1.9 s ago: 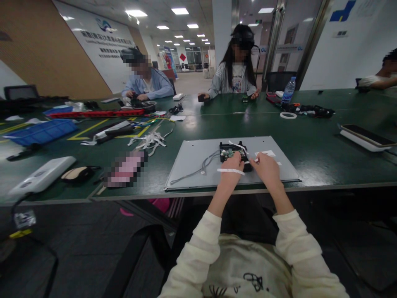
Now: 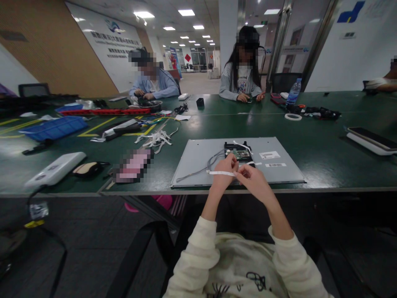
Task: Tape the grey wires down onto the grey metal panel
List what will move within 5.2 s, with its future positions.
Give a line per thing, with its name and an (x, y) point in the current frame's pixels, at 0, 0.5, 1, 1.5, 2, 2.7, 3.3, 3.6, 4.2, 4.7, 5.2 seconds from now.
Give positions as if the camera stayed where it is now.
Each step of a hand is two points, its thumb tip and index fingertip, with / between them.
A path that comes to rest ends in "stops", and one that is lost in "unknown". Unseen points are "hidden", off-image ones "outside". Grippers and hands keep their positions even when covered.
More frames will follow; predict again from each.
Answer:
grey metal panel: (236, 163) (236, 163) (236, 163) (236, 163) (236, 163) (236, 163) (236, 163) (236, 163) (236, 163) (254, 153) (287, 148)
circuit board in black bracket with grey wires: (238, 153) (238, 153) (238, 153) (238, 153) (238, 153) (238, 153) (238, 153) (238, 153) (238, 153) (248, 144) (282, 138)
white tape strip: (222, 173) (223, 173) (223, 172) (223, 137) (211, 158) (211, 160) (212, 160) (211, 160) (213, 161) (225, 146) (260, 133)
white tape strip: (243, 145) (243, 145) (243, 145) (243, 145) (243, 145) (243, 145) (243, 145) (243, 145) (243, 145) (256, 140) hidden
left hand: (237, 164)/(237, 164) (236, 169)/(238, 167) (237, 169)/(238, 168) (235, 164)/(236, 164) (198, 161)/(202, 154) (211, 165)/(214, 162) (214, 165)/(214, 159) (213, 163)/(209, 150) (202, 161)/(204, 153) (202, 162)/(205, 157) (208, 164)/(211, 161)
right hand: (235, 174)/(239, 178) (236, 169)/(239, 171) (234, 171)/(233, 167) (233, 147)/(232, 144) (216, 161)/(214, 161) (219, 165)/(216, 166) (218, 165)/(216, 168) (226, 180)/(222, 171) (239, 185)/(235, 168) (241, 165)/(246, 152) (262, 145)/(275, 139)

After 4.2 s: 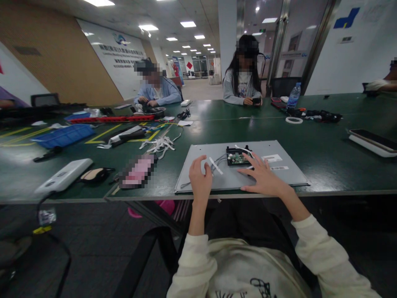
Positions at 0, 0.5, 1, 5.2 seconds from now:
grey metal panel: (239, 167) (256, 157) (289, 151) (306, 151)
circuit board in black bracket with grey wires: (238, 157) (250, 148) (284, 141) (295, 133)
white tape strip: (216, 166) (227, 150) (262, 136) (279, 133)
white tape strip: (244, 150) (258, 143) hidden (296, 128)
left hand: (205, 165)/(207, 158) (206, 166)/(209, 161) (211, 169)/(214, 165) (216, 172)/(221, 172)
right hand: (242, 188)/(238, 171) (244, 169)/(248, 155) (264, 149)/(277, 143) (305, 125)/(308, 123)

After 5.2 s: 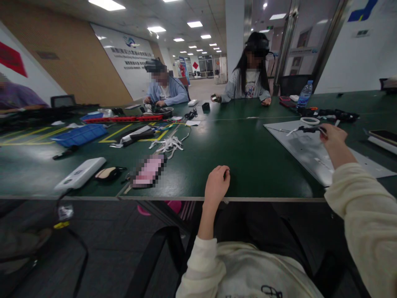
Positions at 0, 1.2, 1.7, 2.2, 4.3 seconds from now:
circuit board in black bracket with grey wires: (309, 132) hidden (326, 94) hidden (242, 158)
white tape strip: hidden hidden (313, 106) hidden (252, 169)
white tape strip: (312, 127) hidden (330, 146) (330, 146) (327, 145)
left hand: (227, 172)/(232, 172) (228, 171)/(233, 170) (228, 171)/(233, 170) (228, 171)/(233, 170) (239, 146)/(238, 151)

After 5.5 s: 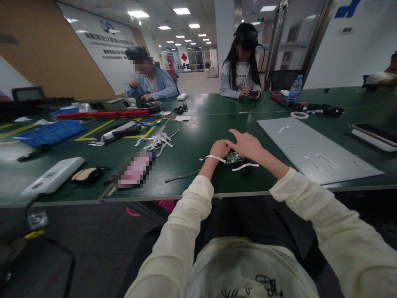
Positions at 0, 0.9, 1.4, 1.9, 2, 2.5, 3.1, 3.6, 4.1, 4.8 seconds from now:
grey metal panel: (312, 149) (312, 149) (312, 149) (312, 149) (312, 149) (311, 150) (303, 149) (298, 148) (286, 155) (238, 162)
circuit board in black bracket with grey wires: (234, 156) (235, 157) (235, 155) (234, 158) (234, 158) (233, 155) (231, 152) (227, 147) (226, 142) (223, 146)
white tape strip: (246, 166) (246, 166) (246, 166) (246, 166) (246, 166) (245, 164) (245, 163) (239, 159) (248, 161) (249, 165)
white tape strip: (283, 129) (255, 124) (234, 121) (215, 148) (216, 149) (217, 149) (215, 143) (211, 138) (210, 130) (207, 135)
white tape strip: (213, 157) (213, 158) (213, 156) (213, 157) (213, 157) (214, 157) (214, 152) (210, 148) (209, 141) (207, 145)
left hand: (231, 144)/(231, 146) (230, 143)/(229, 148) (231, 143)/(230, 147) (230, 151)/(230, 150) (230, 149)/(230, 150) (229, 142)/(227, 147) (229, 134)/(224, 143) (226, 129)/(221, 139) (227, 121)/(223, 132) (225, 127)/(220, 137)

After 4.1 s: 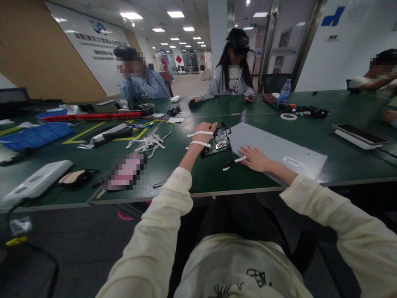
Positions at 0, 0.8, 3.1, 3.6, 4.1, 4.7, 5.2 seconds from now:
grey metal panel: (272, 155) (228, 162) stops
circuit board in black bracket with grey wires: (216, 143) (214, 148) (220, 159) (220, 159) (220, 159) (222, 158) (225, 155)
white tape strip: (236, 161) (236, 164) (267, 135) (265, 138) (265, 137) (264, 138) (258, 132)
white tape strip: (200, 132) (198, 137) (176, 209) (176, 220) (176, 238) (196, 162) (197, 156)
white tape strip: (198, 142) (196, 147) (167, 227) hidden hidden (187, 171) (187, 164)
left hand: (217, 123)/(213, 134) (215, 129)/(211, 139) (203, 173)/(202, 157) unknown
right hand: (240, 160)/(239, 150) (234, 167)/(238, 172) (262, 149)/(265, 141) (261, 152)/(262, 142) (262, 152)/(262, 142) (261, 153)/(261, 144) (256, 151)/(255, 140)

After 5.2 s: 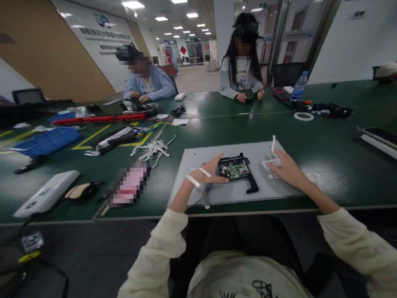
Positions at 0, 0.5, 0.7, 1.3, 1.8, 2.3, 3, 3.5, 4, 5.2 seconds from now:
circuit board in black bracket with grey wires: (234, 169) (232, 167) (232, 167) (236, 169) (238, 169) (241, 168) (243, 168) stops
white tape strip: (274, 145) (235, 148) (235, 147) (243, 148) (244, 150) (248, 149) (250, 149) stops
white tape strip: (204, 171) (173, 236) (173, 259) (168, 242) (190, 235) (177, 223) (201, 213) (195, 207) (195, 210) (222, 168)
white tape strip: (194, 181) (166, 261) (157, 269) (165, 261) (183, 256) (175, 245) (198, 231) (196, 226) (197, 227) (218, 176)
left hand: (227, 180)/(224, 154) (196, 198)/(189, 183) (195, 217)/(185, 199) (187, 208)/(192, 199) (214, 206)/(213, 196) (199, 196)/(200, 183) (216, 191)/(219, 182) (204, 190)/(211, 181) (204, 189)/(208, 180) (239, 158)/(232, 150)
right hand: (270, 165)/(269, 151) (244, 179)/(235, 154) (243, 178)/(235, 154) (244, 180)/(242, 154) (246, 181)/(243, 157) (249, 179)/(247, 155) stops

